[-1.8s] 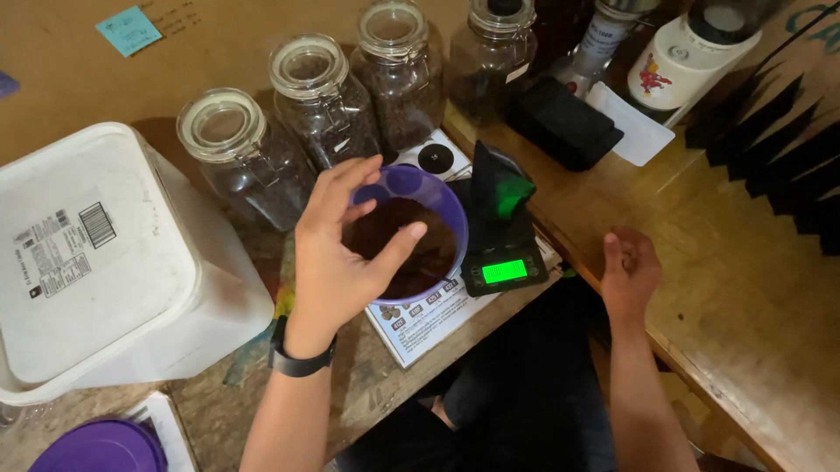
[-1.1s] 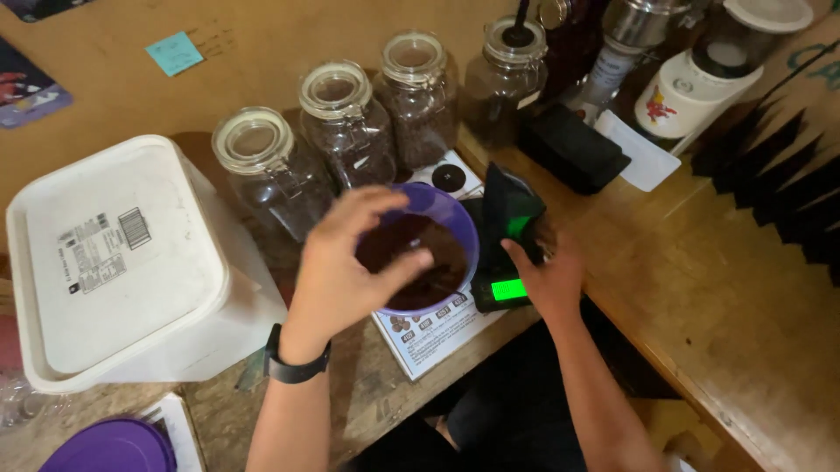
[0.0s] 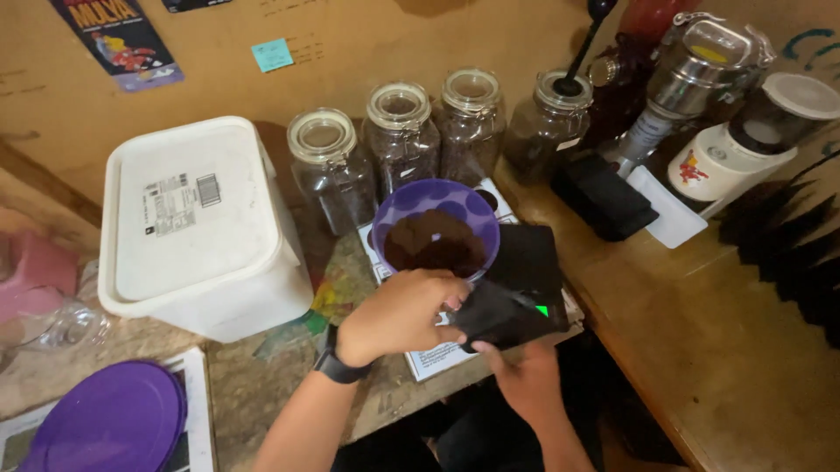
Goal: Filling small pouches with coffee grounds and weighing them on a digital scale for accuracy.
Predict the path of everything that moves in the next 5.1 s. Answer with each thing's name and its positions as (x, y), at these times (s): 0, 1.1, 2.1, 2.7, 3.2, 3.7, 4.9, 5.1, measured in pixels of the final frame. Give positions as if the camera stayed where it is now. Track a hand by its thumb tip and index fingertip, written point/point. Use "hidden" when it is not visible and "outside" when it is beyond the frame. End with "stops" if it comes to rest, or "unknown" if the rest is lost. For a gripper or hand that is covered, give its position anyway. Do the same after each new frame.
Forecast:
black coffee pouch: (499, 316) (372, 310) (368, 303) (364, 311) (365, 311) (369, 314) (364, 310) (365, 318)
left hand: (461, 340)/(451, 314) (364, 339)/(353, 340) (361, 339)/(339, 315) (360, 343)/(342, 319) (352, 337)/(338, 322) (340, 333)/(336, 328) stops
right hand: (476, 345)/(485, 327) (386, 327)/(401, 314) (389, 317)/(396, 309) (392, 317)/(390, 315) stops

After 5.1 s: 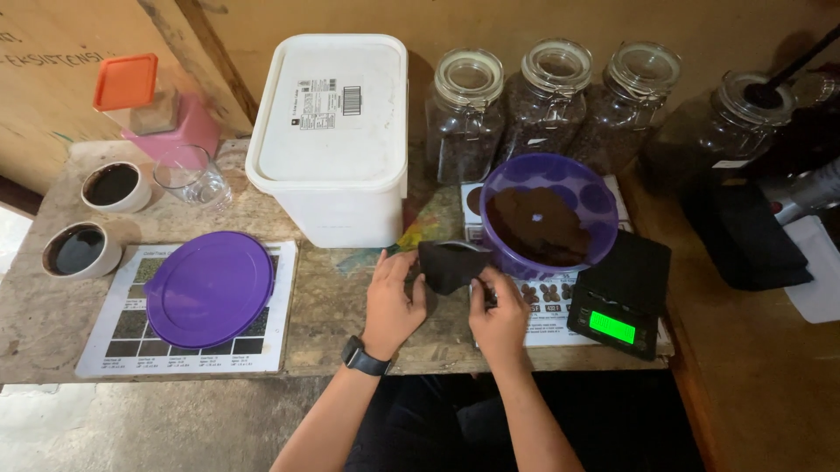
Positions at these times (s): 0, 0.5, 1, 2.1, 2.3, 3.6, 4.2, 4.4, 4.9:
black coffee pouch: (450, 266) (450, 262) (447, 260) (453, 264) (466, 266) (477, 263) (491, 268) (497, 271) (506, 273)
left hand: (422, 274)/(422, 259) (420, 273)/(420, 262) (420, 274)/(425, 261) (437, 274)/(434, 262) (467, 268)/(464, 248) (488, 244)/(476, 243) (480, 262)/(473, 253) (486, 271)/(479, 262) (503, 272)/(494, 270)
right hand: (477, 278)/(479, 274) (477, 279)/(476, 278) (474, 284)/(474, 281) (483, 281)/(486, 280) (480, 281)/(483, 283) (490, 275)/(496, 269) (505, 281)/(511, 273) (514, 278)/(508, 273) (516, 272)/(514, 271)

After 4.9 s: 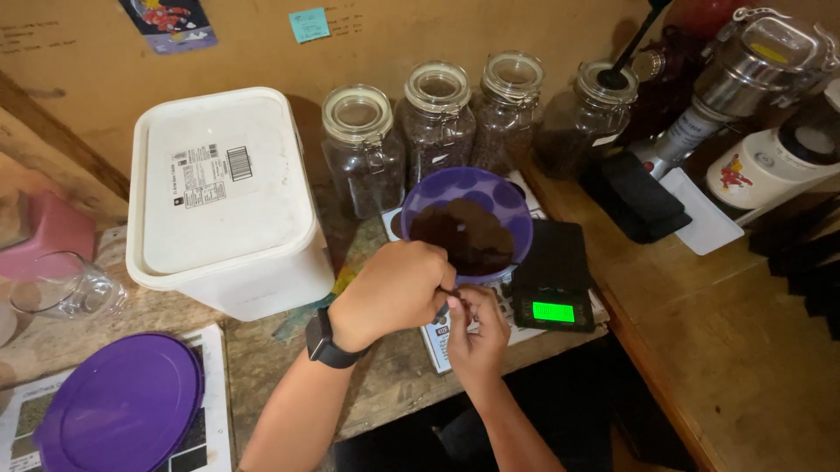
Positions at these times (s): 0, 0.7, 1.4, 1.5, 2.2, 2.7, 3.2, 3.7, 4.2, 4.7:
black coffee pouch: (445, 299) (450, 298) (453, 302) (454, 305) (475, 304) (490, 304) (495, 302) (507, 306) (555, 351) (667, 424)
left hand: (441, 299)/(433, 300) (437, 295)/(424, 301) (452, 296)/(447, 296) (454, 291)/(446, 294) (471, 289)/(465, 293) (485, 284)/(482, 286) (480, 278)/(480, 281) (508, 287)/(508, 287) (556, 329)/(548, 327) (638, 404)/(620, 398)
right hand: (454, 296)/(452, 295) (461, 303)/(459, 299) (476, 297)/(469, 298) (478, 297)/(473, 298) (508, 294)/(502, 298) (527, 300)/(521, 306) (548, 299)/(544, 304) (543, 301)/(551, 299) (603, 348)/(571, 334) (716, 427)/(678, 418)

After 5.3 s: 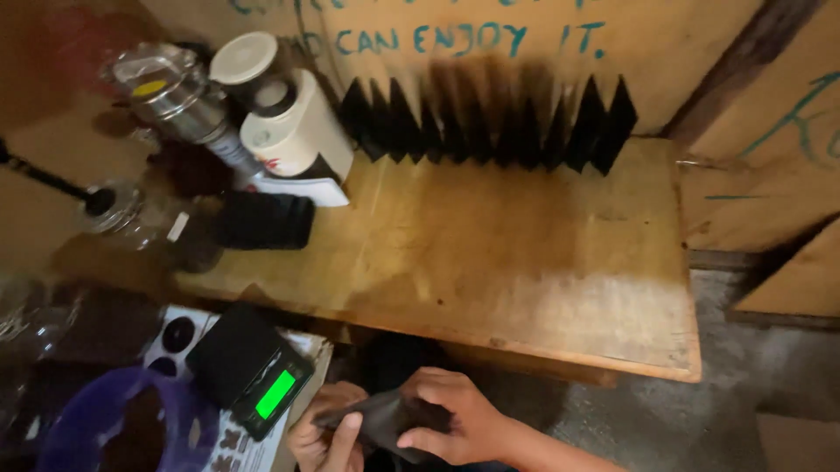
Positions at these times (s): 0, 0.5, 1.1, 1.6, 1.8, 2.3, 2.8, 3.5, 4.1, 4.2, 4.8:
black coffee pouch: (387, 420) (565, 304) (715, 176) (734, 171) (727, 174) (734, 171) (741, 178) (728, 236) hidden hidden hidden
black coffee pouch: (264, 218) (264, 218) (264, 218) (264, 218) (264, 218) (264, 218) (264, 218) (264, 218) (264, 218) (264, 218) (321, 157)
left hand: (353, 417)/(355, 420) (501, 319)/(487, 295) (522, 327)/(510, 293) (524, 316)/(512, 286) (522, 316)/(513, 285) (519, 317)/(510, 286) (510, 321)/(510, 293) (185, 382)/(179, 386) outside outside outside
right hand: (401, 441)/(405, 409) (550, 334)/(549, 311) (693, 199)/(725, 178) (694, 192)/(744, 173) (691, 195)/(727, 183) (698, 200)/(737, 181) (702, 208)/(716, 173) (721, 354)/(727, 342) (382, 253)/(394, 226) (352, 233)/(361, 205) (343, 180)/(345, 162)

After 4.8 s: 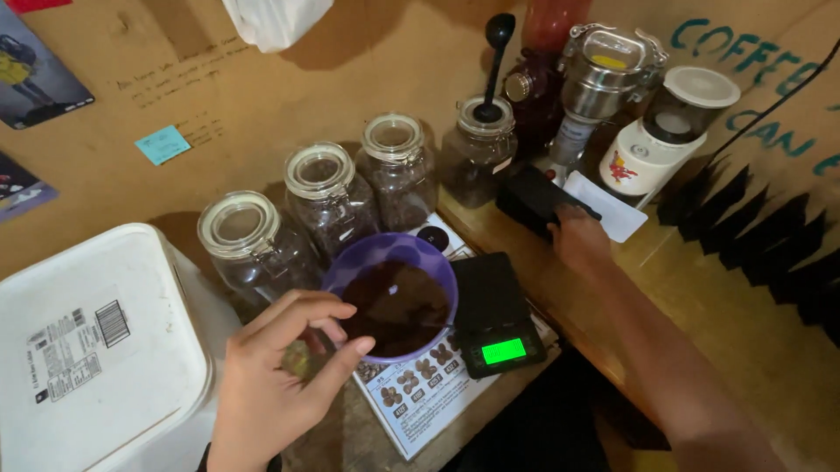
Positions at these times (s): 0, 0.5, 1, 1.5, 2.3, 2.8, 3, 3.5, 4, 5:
black coffee pouch: (546, 201) (545, 204) (529, 192) (449, 307) (428, 297) (384, 272) (383, 283) (366, 266) (381, 268) (389, 235)
left hand: (367, 339)/(357, 317) (384, 336)/(369, 312) (402, 331)/(388, 314) (396, 319)/(394, 306) (358, 311)/(358, 317) (348, 299)/(347, 309) (385, 301)/(386, 304) (396, 308)/(395, 297) (391, 304)/(392, 312) (406, 291)/(383, 296)
right hand: (552, 227)/(558, 210) (596, 215)/(580, 183) (586, 201)/(582, 192) (515, 286)/(502, 273) (461, 311)/(469, 267) (435, 295)/(449, 255) (400, 322)/(395, 282) (404, 327)/(405, 290) (410, 308)/(404, 312) (413, 283)/(425, 302)

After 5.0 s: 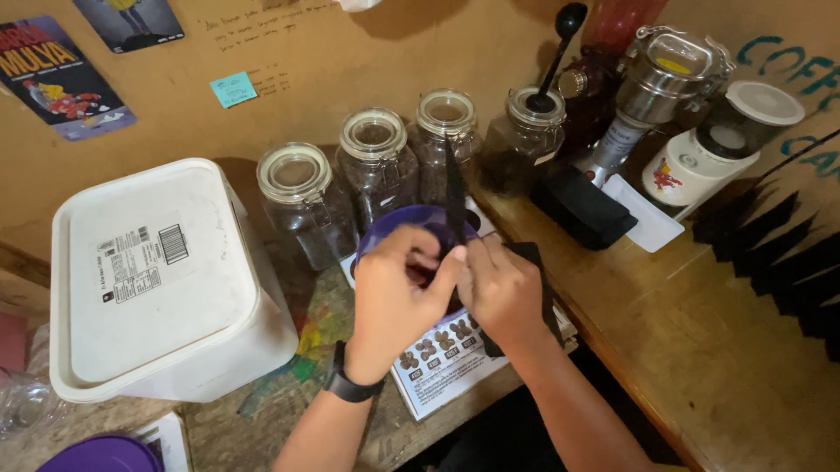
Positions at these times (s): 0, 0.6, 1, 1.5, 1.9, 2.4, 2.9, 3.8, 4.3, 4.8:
black coffee pouch: (454, 197) (427, 235) (434, 237) (415, 228) (427, 238) (422, 217) (424, 216) (426, 223) (420, 224) (428, 220)
left hand: (462, 252)/(438, 253) (433, 225)/(415, 213) (431, 221)/(407, 211) (435, 226)/(406, 219) (430, 217)/(385, 213) (430, 214)/(352, 170) (373, 201)/(359, 192) (357, 215)/(356, 220) (352, 213)/(356, 215) (360, 217)/(358, 226)
right hand: (467, 248)/(473, 270) (459, 248)/(468, 265) (444, 271)/(446, 264) (444, 258)/(440, 263) (428, 259)/(431, 271) (433, 273)/(433, 274) (435, 260)/(429, 251) (462, 248)/(442, 249) (459, 251)/(440, 244) (471, 243)/(455, 242)

